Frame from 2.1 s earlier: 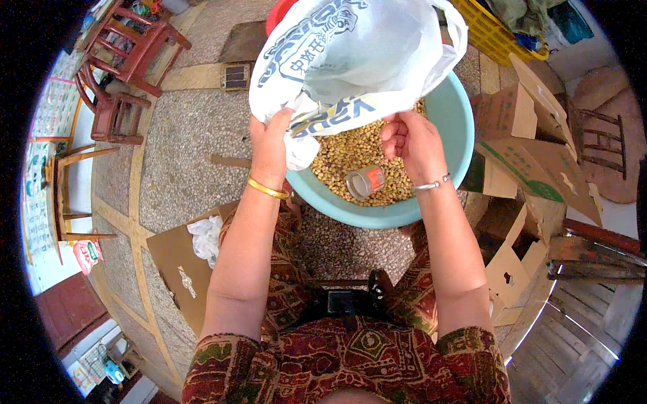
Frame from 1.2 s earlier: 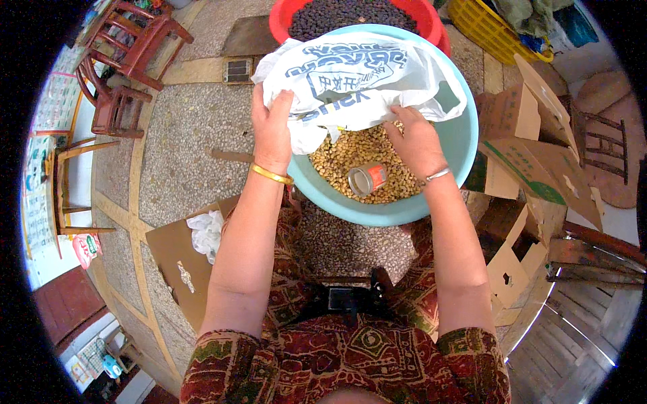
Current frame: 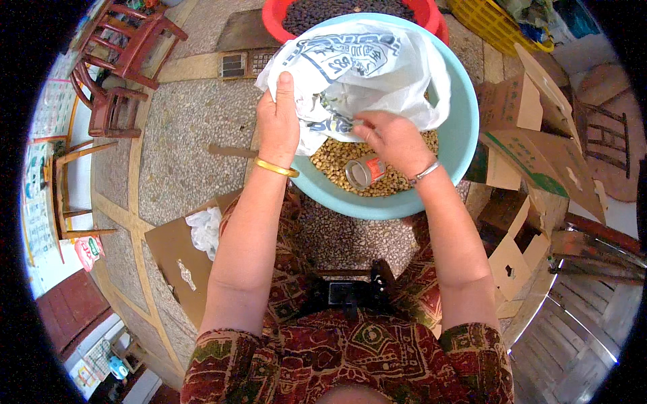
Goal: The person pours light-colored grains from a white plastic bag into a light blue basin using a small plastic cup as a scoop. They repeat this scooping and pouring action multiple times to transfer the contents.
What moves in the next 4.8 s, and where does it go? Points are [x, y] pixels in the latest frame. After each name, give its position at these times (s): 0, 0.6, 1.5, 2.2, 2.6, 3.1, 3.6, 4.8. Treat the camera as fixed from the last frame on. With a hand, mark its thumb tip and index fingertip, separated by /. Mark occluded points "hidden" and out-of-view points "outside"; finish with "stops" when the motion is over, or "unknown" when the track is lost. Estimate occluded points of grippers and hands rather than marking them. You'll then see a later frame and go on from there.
white plastic bag with blue print: [354, 79] [354, 60] [368, 62] [364, 65] [363, 69] [375, 81] [364, 74] [360, 68]
small clear plastic cup with orange label: [365, 171] [366, 171] [421, 128] [416, 134] [403, 138] [403, 91] [376, 85] [402, 140]
left hand: [283, 73]/[300, 73] [281, 67]/[292, 65] [310, 66]/[312, 62] [306, 69]/[309, 65] [305, 70]/[308, 64] [321, 83]/[332, 80] [299, 80]/[321, 83] [288, 67]/[300, 70]
right hand: [358, 133]/[359, 117] [371, 165]/[385, 148] [418, 140]/[425, 115] [412, 141]/[419, 122] [410, 136]/[412, 125] [404, 101]/[420, 79] [388, 106]/[385, 71] [408, 137]/[412, 127]

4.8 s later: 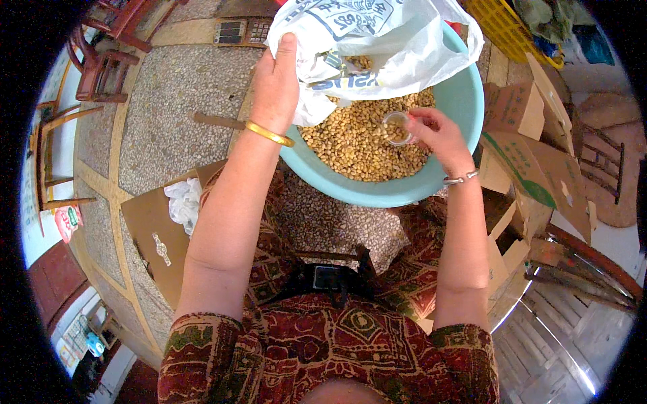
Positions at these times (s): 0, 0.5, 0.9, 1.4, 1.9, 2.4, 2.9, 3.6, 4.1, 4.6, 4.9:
small clear plastic cup with orange label: [400, 127] [408, 78] [395, 67] [402, 64] [415, 117] [404, 124] [401, 109] [396, 60] [385, 131] [397, 127] [389, 132]
left hand: [290, 35]/[302, 41] [311, 50]/[323, 47] [301, 53]/[320, 52] [295, 47]/[316, 47] [284, 37]/[304, 37] [292, 37]/[306, 40] [304, 45]/[320, 46] [305, 53]/[327, 52] [289, 42]/[309, 42] [298, 40]/[314, 40] [301, 41]/[317, 42]
right hand: [407, 125]/[411, 115] [422, 90]/[429, 71] [391, 92]/[407, 52] [400, 89]/[429, 54] [415, 124]/[423, 104] [404, 128]/[413, 110] [424, 105]/[411, 90] [396, 90]/[411, 53] [399, 136]/[399, 110] [396, 135]/[401, 115] [406, 127]/[403, 117]

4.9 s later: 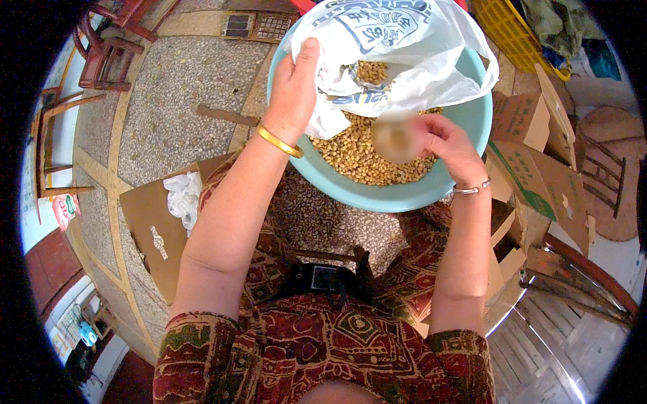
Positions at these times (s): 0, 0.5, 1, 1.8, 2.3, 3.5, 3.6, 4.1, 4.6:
small clear plastic cup with orange label: [397, 137] [417, 77] [425, 65] [402, 133] [412, 109] [405, 132] [406, 125] [396, 140] [421, 80]
left hand: [315, 39]/[330, 40] [327, 54]/[343, 55] [316, 51]/[337, 52] [314, 38]/[329, 40] [322, 47]/[338, 48] [309, 39]/[327, 38] [311, 39]/[329, 39] [310, 39]/[327, 40] [324, 50]/[342, 52]
right hand: [415, 133]/[412, 122] [410, 98]/[437, 65] [414, 94]/[446, 65] [399, 141]/[406, 121] [431, 111]/[431, 92] [407, 140]/[412, 119] [406, 135]/[413, 114] [410, 134]/[407, 124] [420, 98]/[440, 71]

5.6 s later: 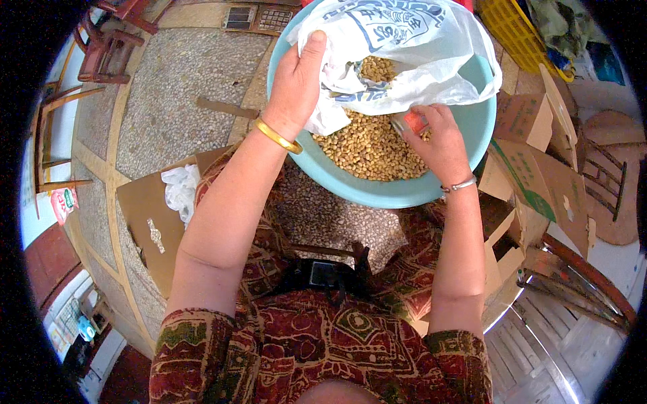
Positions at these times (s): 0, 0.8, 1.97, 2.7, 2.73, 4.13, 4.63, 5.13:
small clear plastic cup with orange label: [409, 123] [409, 116] [388, 134] [387, 132] [385, 134] [393, 114] [382, 131] [395, 132]
right hand: [410, 131]/[417, 111] [431, 114]/[425, 98] [403, 141]/[403, 115] [388, 143]/[392, 118] [389, 142]/[393, 119] [405, 132]/[413, 98] [385, 142]/[386, 116] [412, 127]/[406, 112]

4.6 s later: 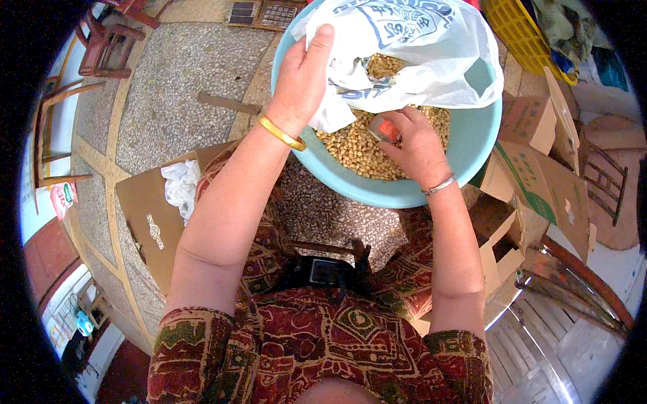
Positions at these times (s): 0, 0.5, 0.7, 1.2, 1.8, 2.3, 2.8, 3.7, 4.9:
small clear plastic cup with orange label: [385, 129] [399, 131] [411, 92] [416, 61] [408, 133] [403, 139] [421, 79] [391, 131] [423, 76]
right hand: [388, 141]/[390, 114] [416, 126]/[411, 111] [426, 101]/[432, 79] [412, 88]/[434, 53] [413, 139]/[415, 117] [408, 141]/[412, 123] [431, 92]/[443, 71] [407, 137]/[409, 108] [423, 89]/[441, 64]

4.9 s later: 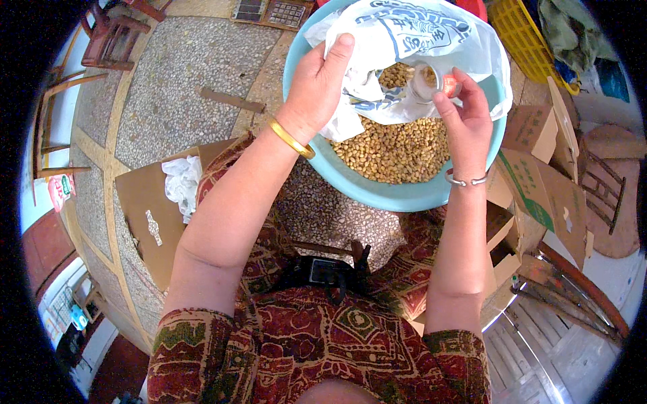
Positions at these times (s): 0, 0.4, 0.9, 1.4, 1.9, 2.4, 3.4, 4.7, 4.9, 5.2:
small clear plastic cup with orange label: [434, 83] [434, 66] [401, 134] [397, 135] [423, 96] [435, 66] [390, 133] [441, 78] [400, 128] [394, 126]
left hand: [347, 35]/[365, 42] [343, 34]/[361, 42] [334, 28]/[352, 31] [338, 27]/[354, 30] [346, 34]/[363, 40] [346, 35]/[366, 41] [337, 28]/[355, 33] [341, 31]/[360, 35] [335, 30]/[353, 32] [343, 30]/[356, 31]
right hand: [433, 96]/[451, 73] [425, 93]/[454, 61] [411, 141]/[413, 115] [399, 144]/[402, 122] [439, 108]/[445, 87] [425, 93]/[456, 62] [392, 139]/[395, 119] [439, 101]/[468, 76] [414, 135]/[418, 109] [398, 140]/[400, 116]

